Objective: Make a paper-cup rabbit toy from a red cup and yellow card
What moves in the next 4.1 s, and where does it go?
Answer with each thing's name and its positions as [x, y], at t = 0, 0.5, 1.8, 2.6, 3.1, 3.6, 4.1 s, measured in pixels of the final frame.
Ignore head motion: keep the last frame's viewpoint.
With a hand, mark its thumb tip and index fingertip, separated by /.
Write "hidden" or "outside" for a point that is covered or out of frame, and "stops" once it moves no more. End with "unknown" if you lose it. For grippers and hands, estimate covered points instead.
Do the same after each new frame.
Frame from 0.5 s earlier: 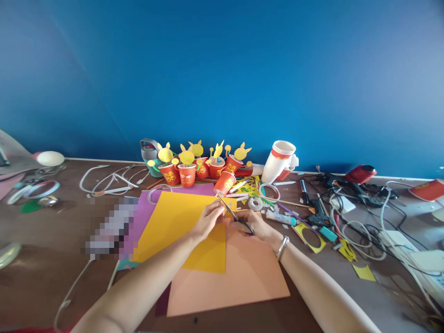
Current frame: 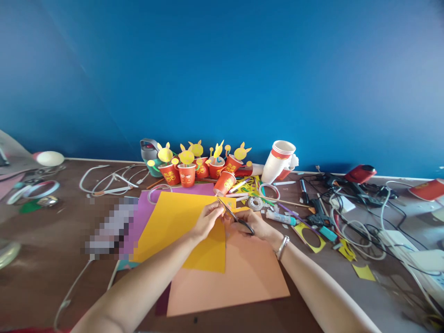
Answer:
left hand: [225, 208]/[223, 216] [223, 208]/[220, 217] [224, 204]/[223, 209] stops

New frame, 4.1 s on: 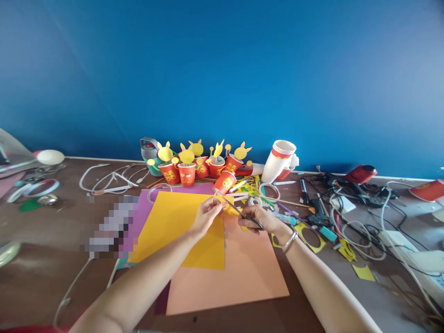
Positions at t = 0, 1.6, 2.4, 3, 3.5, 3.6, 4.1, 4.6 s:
black-handled scissors: [243, 215] [246, 211] [248, 211] [250, 209] [239, 217] stops
yellow card rabbit cutout: [228, 205] [230, 205] [233, 213] [220, 200] [217, 198] [219, 200] stops
right hand: [238, 223]/[240, 225] [236, 209]/[239, 203] [238, 214]/[238, 206] [237, 208]/[239, 202] [229, 217]/[227, 215] [229, 215]/[228, 214] [230, 216]/[229, 220] [229, 215]/[230, 222]

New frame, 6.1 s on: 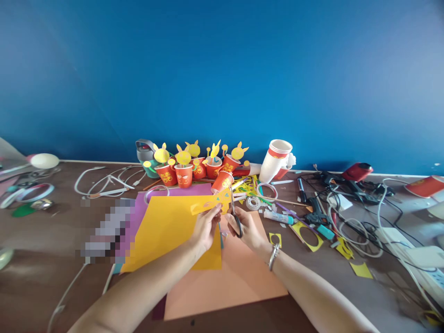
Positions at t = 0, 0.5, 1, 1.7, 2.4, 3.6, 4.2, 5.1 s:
yellow card rabbit cutout: [214, 203] [213, 200] [211, 198] [209, 201] [210, 200] [210, 194] [211, 193] [211, 190]

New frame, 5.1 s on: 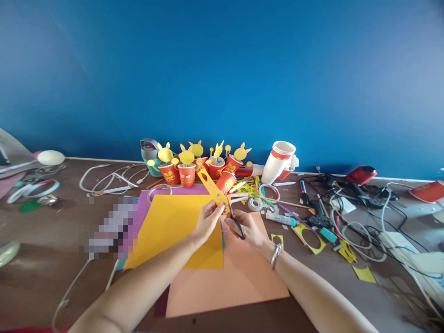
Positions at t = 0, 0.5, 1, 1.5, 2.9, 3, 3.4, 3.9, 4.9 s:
yellow card rabbit cutout: [214, 190] [215, 189] [218, 188] [220, 187] [228, 187] [229, 187] [232, 189] [235, 192] [239, 201]

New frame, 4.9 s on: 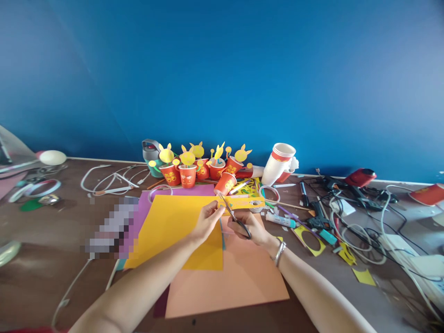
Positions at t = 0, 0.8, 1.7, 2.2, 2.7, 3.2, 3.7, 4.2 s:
black-handled scissors: [234, 218] [235, 218] [235, 219] [236, 219] [237, 219] [236, 223] [237, 225] [246, 221]
yellow card rabbit cutout: [239, 203] [238, 210] [236, 213] [236, 213] [236, 213] [231, 206] stops
left hand: [226, 207]/[225, 213] [222, 206]/[218, 215] [226, 207]/[224, 214] [226, 207]/[224, 215] [226, 208]/[226, 216] [220, 201]/[218, 210] [215, 198]/[212, 208] [220, 201]/[216, 212]
right hand: [227, 225]/[233, 229] [228, 226]/[239, 233] [228, 228]/[232, 231] [229, 228]/[236, 232] [232, 229]/[236, 234] [231, 229]/[227, 232] [230, 231]/[222, 229] [239, 229]/[233, 228]

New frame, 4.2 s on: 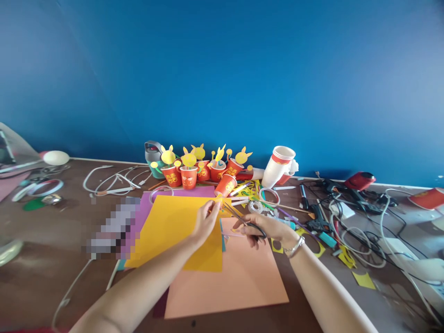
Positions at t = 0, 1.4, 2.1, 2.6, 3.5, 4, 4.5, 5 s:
black-handled scissors: [246, 223] [238, 219] [238, 218] [240, 219] [246, 217] [253, 211] [258, 211] [257, 208]
yellow card rabbit cutout: [229, 206] [230, 209] [230, 208] [229, 207] [229, 206] [235, 206] [238, 209] [232, 208]
left hand: [221, 202]/[216, 214] [230, 208]/[224, 219] [229, 208]/[222, 217] [228, 208]/[223, 218] [228, 207]/[228, 215] [224, 203]/[225, 210] [240, 230]/[239, 223] [228, 207]/[224, 210]
right hand: [239, 230]/[233, 229] [232, 225]/[233, 231] [233, 225]/[236, 232] [235, 227]/[238, 233] [239, 227]/[239, 227] [243, 209]/[244, 203] [245, 210]/[246, 203] [246, 205]/[248, 197]

